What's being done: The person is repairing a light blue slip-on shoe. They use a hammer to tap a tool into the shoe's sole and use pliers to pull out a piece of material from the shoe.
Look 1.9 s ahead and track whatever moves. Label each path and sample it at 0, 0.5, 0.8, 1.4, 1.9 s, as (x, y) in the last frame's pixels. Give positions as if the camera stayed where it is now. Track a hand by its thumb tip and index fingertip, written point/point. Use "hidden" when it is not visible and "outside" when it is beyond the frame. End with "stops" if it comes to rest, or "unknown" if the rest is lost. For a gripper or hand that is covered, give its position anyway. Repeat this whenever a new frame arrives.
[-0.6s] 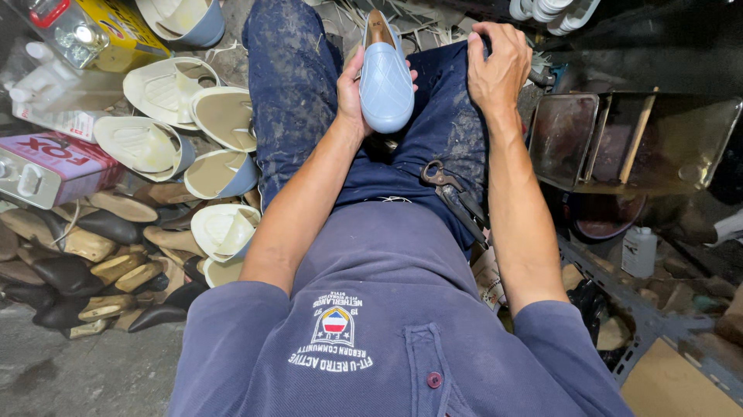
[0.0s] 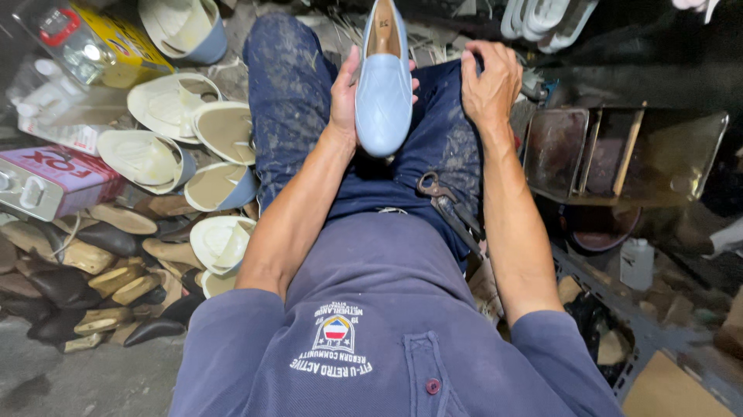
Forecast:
light blue slip-on shoe on a wooden last: (383, 81) (335, 19) outside (325, 109) (333, 112)
left hand: (352, 50)/(405, 55) outside (211, 33)/outside (309, 131)/(345, 78) (312, 136)/(356, 84)

